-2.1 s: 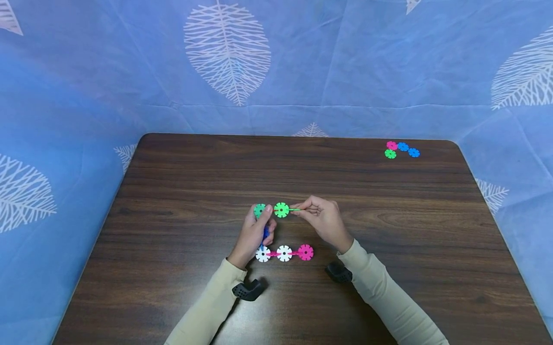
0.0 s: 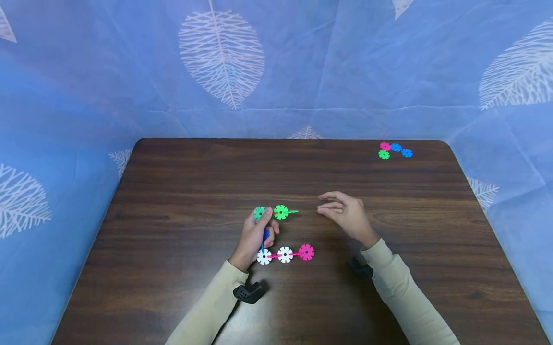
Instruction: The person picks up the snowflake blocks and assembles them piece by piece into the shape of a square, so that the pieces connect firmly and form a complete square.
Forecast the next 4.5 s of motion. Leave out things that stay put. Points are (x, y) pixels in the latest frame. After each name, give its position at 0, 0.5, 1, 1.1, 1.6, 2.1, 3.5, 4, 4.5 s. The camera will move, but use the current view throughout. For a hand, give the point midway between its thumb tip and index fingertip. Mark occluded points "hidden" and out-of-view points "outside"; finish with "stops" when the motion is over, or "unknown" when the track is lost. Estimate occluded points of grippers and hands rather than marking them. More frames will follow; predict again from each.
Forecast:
multicolored snowflake block assembly: (266, 235) (264, 237) (258, 236) (258, 235) (254, 234) (255, 236) (261, 238) stops
green snowflake block: (292, 212) (290, 211) (286, 209) (285, 208) (281, 208) (283, 210) (290, 215) stops
blue snowflake block: (406, 152) (406, 152) (406, 152) (406, 151) (409, 155) (412, 171) (312, 215) (304, 217) (301, 214)
right hand: (327, 203) (401, 165) (417, 151) (417, 149) (417, 157) (421, 169) (319, 212) (311, 214) (308, 213)

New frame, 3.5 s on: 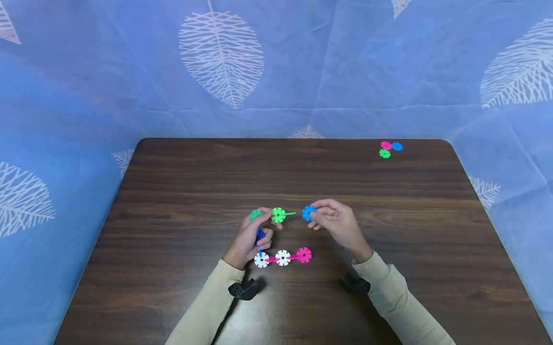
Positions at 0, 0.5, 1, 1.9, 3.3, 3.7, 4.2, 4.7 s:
multicolored snowflake block assembly: (260, 237) (261, 239) (262, 237) (264, 235) (286, 248) (282, 250) stops
green snowflake block: (289, 214) (291, 217) (290, 214) (283, 198) (269, 213) (268, 215) (266, 216) (264, 216)
blue snowflake block: (309, 214) (302, 215) (299, 213) (290, 192) (269, 203) (268, 205) (264, 205) (262, 206)
right hand: (318, 211) (310, 213) (307, 212) (308, 217) (313, 215) (313, 214) (360, 187) (397, 159)

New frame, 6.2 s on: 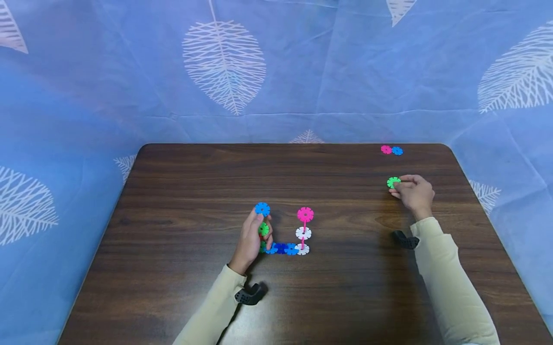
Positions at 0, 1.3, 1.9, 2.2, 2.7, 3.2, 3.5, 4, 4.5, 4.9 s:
blue snowflake block: (263, 210) (266, 212) (267, 214) (266, 215) (268, 218) (264, 223) (264, 222) (257, 218) (253, 220) (247, 221)
green snowflake block: (394, 183) (285, 213) (280, 215) (278, 216) (279, 218) (274, 222) (276, 221) (271, 216) (268, 217) (260, 217)
left hand: (273, 216) (275, 219) (276, 221) (273, 221) (275, 224) (278, 225) (281, 224) (275, 222) (269, 225) (265, 221)
right hand: (404, 180) (292, 211) (288, 212) (287, 213) (286, 215) (282, 220) (283, 217) (347, 186) (404, 167) (412, 154)

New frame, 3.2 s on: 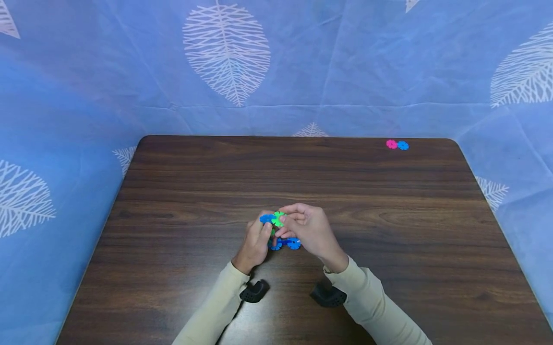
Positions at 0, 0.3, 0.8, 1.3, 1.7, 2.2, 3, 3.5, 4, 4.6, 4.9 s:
multicolored snowflake block assembly: (285, 242) (288, 242) (285, 235) (283, 237) (276, 238) (276, 237) (279, 239) (283, 241) stops
blue snowflake block: (267, 219) (267, 218) (260, 214) (256, 216) (249, 217) (249, 215) (249, 216) (253, 216) (256, 217) stops
green snowflake block: (278, 219) (280, 218) (274, 212) (270, 214) (263, 215) (263, 214) (264, 214) (268, 214) (271, 216) stops
blue snowflake block: (403, 146) (403, 146) (403, 146) (403, 146) (403, 146) (405, 142) (424, 164) (400, 178) (343, 205) (294, 218) (292, 221)
left hand: (281, 221) (285, 220) (279, 218) (273, 221) (268, 217) (267, 215) (268, 215) (271, 214) (275, 216) stops
right hand: (286, 216) (287, 213) (354, 182) (411, 163) (418, 150) (412, 142) (429, 166) (405, 177) (344, 201) (302, 218) (299, 221)

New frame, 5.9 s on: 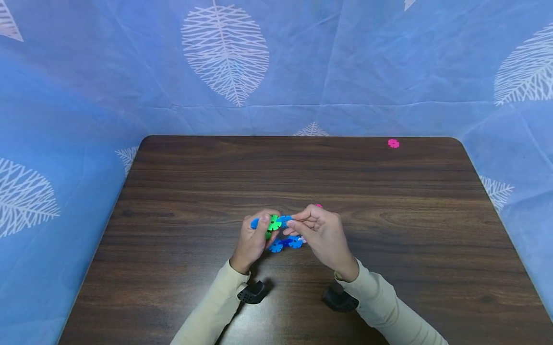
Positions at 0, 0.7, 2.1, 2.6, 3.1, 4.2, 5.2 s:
multicolored snowflake block assembly: (286, 243) (285, 250) (276, 243) (274, 241) (276, 242) (279, 242) (283, 243)
blue snowflake block: (258, 224) (260, 225) (250, 219) (246, 216) (247, 215) (252, 216) (258, 221)
green snowflake block: (274, 223) (273, 222) (262, 216) (258, 212) (260, 212) (266, 213) (271, 218)
blue snowflake block: (285, 221) (286, 224) (275, 213) (272, 209) (273, 209) (278, 209) (284, 216)
pink snowflake block: (393, 143) (393, 143) (393, 143) (394, 142) hidden (324, 198) (300, 212)
right hand: (297, 223) (297, 225) (404, 144) (402, 148) unknown

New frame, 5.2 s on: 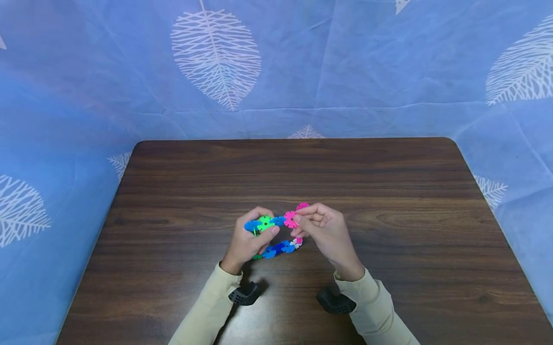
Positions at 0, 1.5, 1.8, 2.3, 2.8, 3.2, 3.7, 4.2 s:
multicolored snowflake block assembly: (278, 248) (281, 247) (281, 246) (281, 246) (281, 248) (282, 252) (287, 256) (287, 259)
blue snowflake block: (252, 226) (251, 225) (252, 225) (251, 223) (251, 225) (252, 222) (257, 220) (263, 216)
green snowflake block: (265, 223) (264, 221) (265, 221) (263, 220) (263, 221) (264, 219) (269, 218) (274, 216)
left hand: (283, 225) (283, 222) (283, 221) (281, 220) (280, 221) (282, 221) (284, 217) (272, 211)
right hand: (302, 216) (316, 203) (308, 207) (309, 210) (307, 212) (312, 214) stops

